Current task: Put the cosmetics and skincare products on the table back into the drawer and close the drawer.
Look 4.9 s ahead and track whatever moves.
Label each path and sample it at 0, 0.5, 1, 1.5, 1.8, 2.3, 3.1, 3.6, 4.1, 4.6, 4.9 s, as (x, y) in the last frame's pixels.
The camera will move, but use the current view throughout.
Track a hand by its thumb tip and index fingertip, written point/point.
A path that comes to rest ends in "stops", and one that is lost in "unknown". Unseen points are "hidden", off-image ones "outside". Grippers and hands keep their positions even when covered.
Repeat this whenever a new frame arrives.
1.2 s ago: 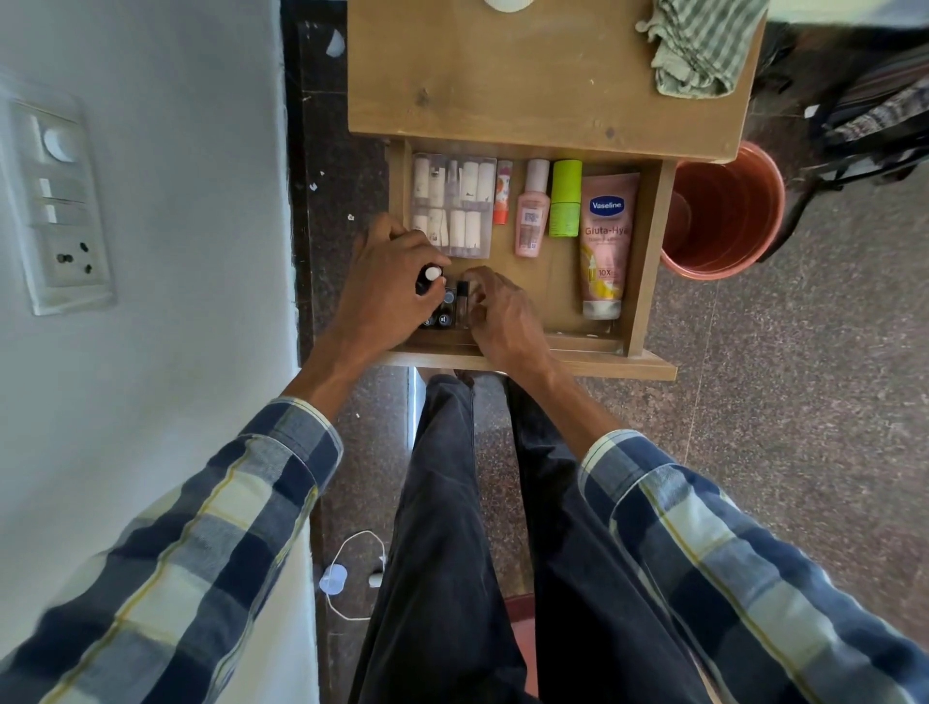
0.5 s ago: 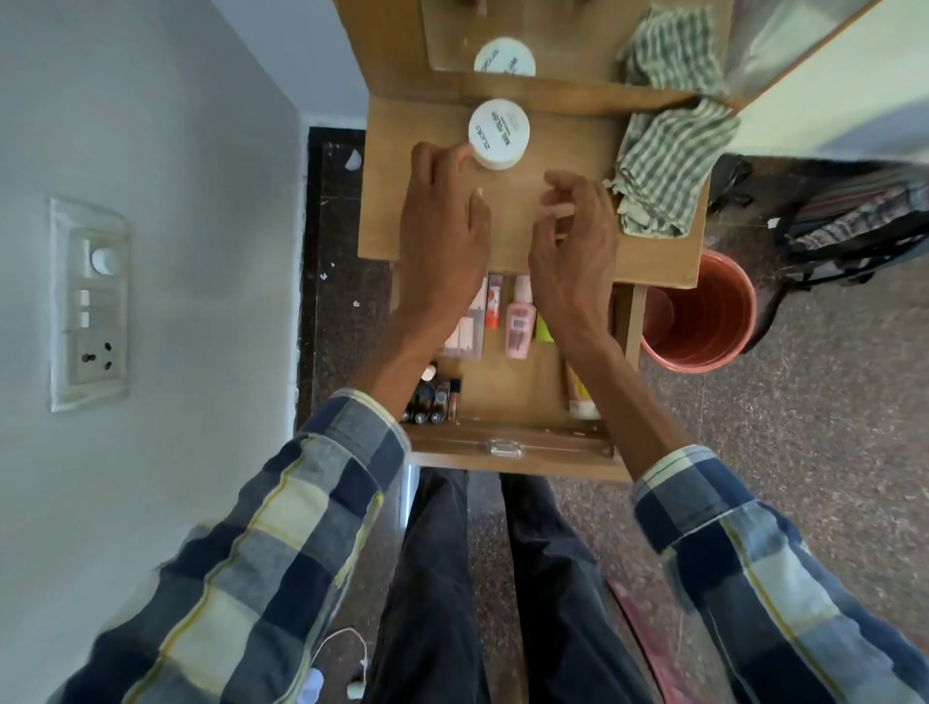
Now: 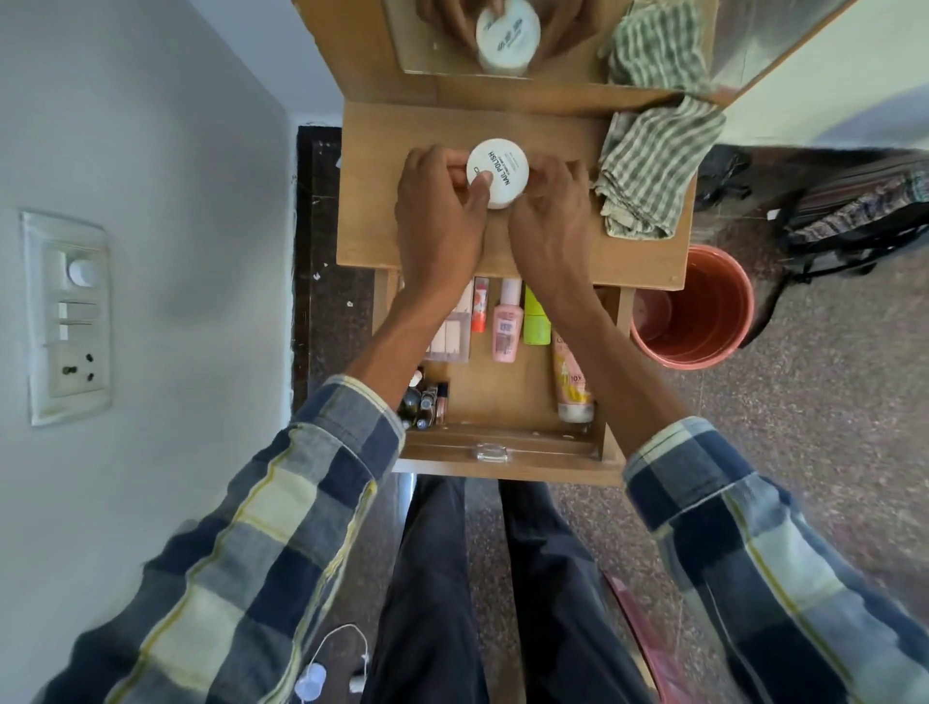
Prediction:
round white jar: (496, 173) (512, 344) (514, 383) (525, 408) (520, 415) (522, 420) (526, 430) stops
small pink bottle with pale cap: (507, 324) (507, 324) (507, 324) (507, 324) (507, 324) (507, 321) (515, 330) (505, 338) (506, 349) (513, 352) (512, 367)
left hand: (479, 176)/(464, 167) (486, 322)/(479, 335) (487, 379)/(493, 387) (510, 409)/(515, 398) (514, 400)/(512, 392) (500, 334)/(491, 331) (493, 338)/(506, 340) (474, 335)/(494, 320) (474, 336)/(488, 320) (466, 346)/(483, 318) (479, 320)/(490, 270)
right hand: (521, 198)/(521, 161) (545, 370)/(541, 339) (535, 391)/(542, 376) (555, 409)/(548, 393) (543, 385)/(534, 370) (514, 364)/(519, 352) (534, 353)/(525, 328) (532, 363)/(524, 323) (534, 355)/(516, 295) (510, 348)/(498, 303) (507, 358)/(507, 300)

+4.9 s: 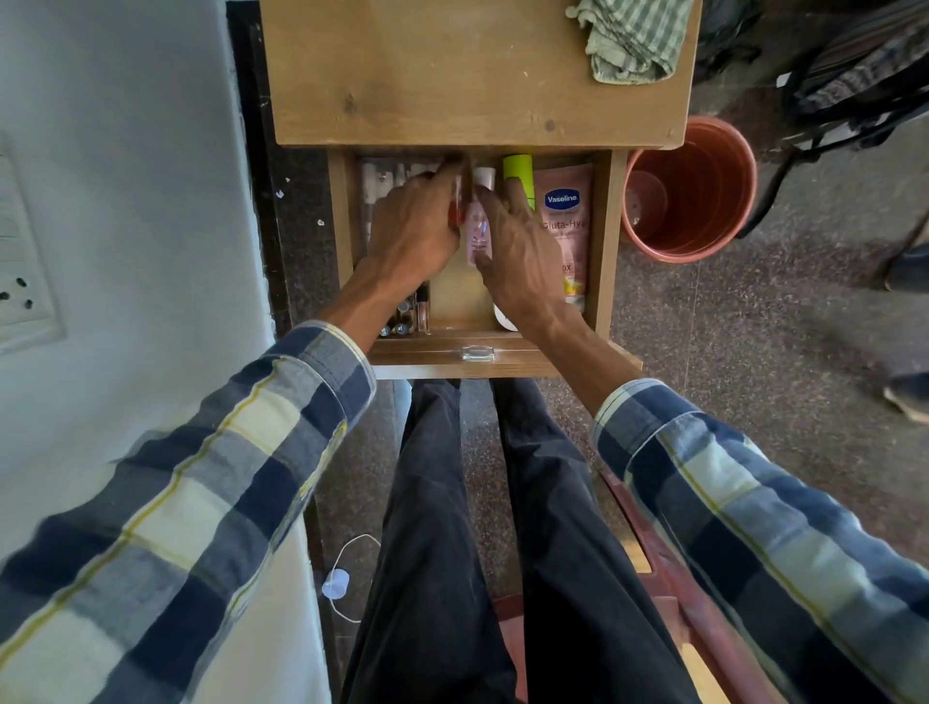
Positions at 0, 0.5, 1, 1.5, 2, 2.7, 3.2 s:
slim red-orange lip balm tube: (457, 199) (455, 223) (453, 285) (435, 309) hidden hidden hidden
wooden drawer: (473, 266) (473, 266) (473, 266) (473, 266) (480, 267) (479, 231) (486, 159)
left hand: (454, 210)/(462, 148) (452, 205)/(462, 184) (448, 250)/(458, 252) (434, 274)/(440, 271) (484, 345)/(471, 305) (471, 318)/(470, 234) (468, 166)/(425, 46)
right hand: (488, 253)/(483, 184) (496, 237)/(484, 182) (455, 277)/(472, 252) (443, 305)/(446, 293) (496, 373)/(491, 325) (538, 306)/(515, 254) (555, 166)/(551, 66)

